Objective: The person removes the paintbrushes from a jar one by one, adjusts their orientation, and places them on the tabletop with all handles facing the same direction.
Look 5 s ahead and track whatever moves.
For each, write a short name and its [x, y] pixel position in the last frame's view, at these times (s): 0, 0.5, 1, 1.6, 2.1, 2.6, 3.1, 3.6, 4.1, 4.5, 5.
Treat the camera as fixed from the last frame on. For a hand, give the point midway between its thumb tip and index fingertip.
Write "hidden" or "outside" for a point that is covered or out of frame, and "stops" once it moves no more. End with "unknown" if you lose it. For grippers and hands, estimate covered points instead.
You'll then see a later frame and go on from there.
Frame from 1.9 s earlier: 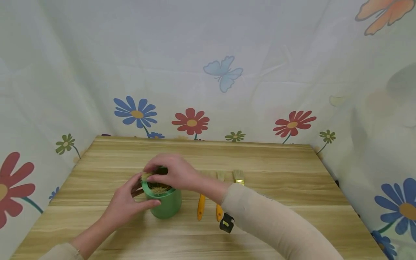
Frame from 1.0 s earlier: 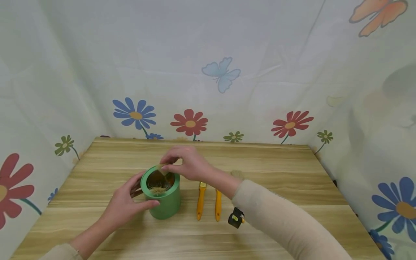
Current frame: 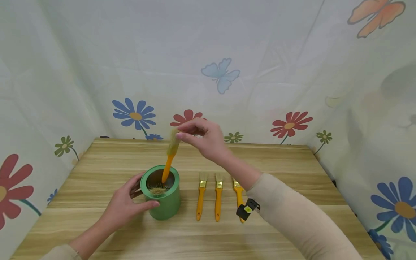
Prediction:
narrow orange-handled paintbrush: [170, 157] [193, 142] [216, 151] hidden [259, 173] [260, 187] [258, 194] [260, 196] [259, 197] [256, 197] [254, 198]
right hand: [176, 134] [204, 120] [228, 128] [250, 144] [258, 154] [255, 163] [251, 168] [248, 170] [247, 172] [246, 171] [249, 168]

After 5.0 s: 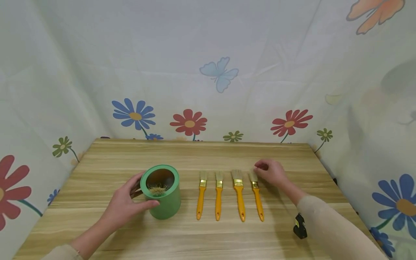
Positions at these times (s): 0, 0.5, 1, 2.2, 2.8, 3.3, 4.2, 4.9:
narrow orange-handled paintbrush: [257, 195] [262, 187] stops
orange-handled paintbrush: [157, 191] [157, 191] [157, 191] [157, 191] [157, 191] [157, 191] [159, 189] [165, 183]
right hand: [250, 167] [245, 158] [225, 156] [173, 176] [159, 187] [156, 193] [156, 187] [164, 166]

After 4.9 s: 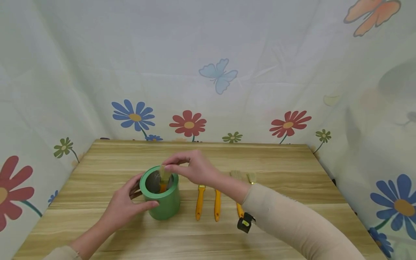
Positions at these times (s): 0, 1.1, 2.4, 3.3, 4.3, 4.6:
orange-handled paintbrush: [164, 183] [195, 153] [254, 176] [273, 191] [271, 194] [271, 195]
right hand: [162, 167] [203, 131] [250, 153] [264, 165] [260, 169] [259, 169]

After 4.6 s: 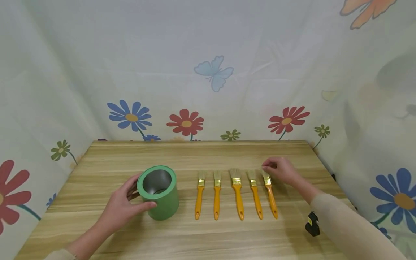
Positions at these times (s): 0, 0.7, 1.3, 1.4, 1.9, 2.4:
right hand: [258, 167] [257, 166] [260, 162] [261, 161] [259, 171] [257, 178]

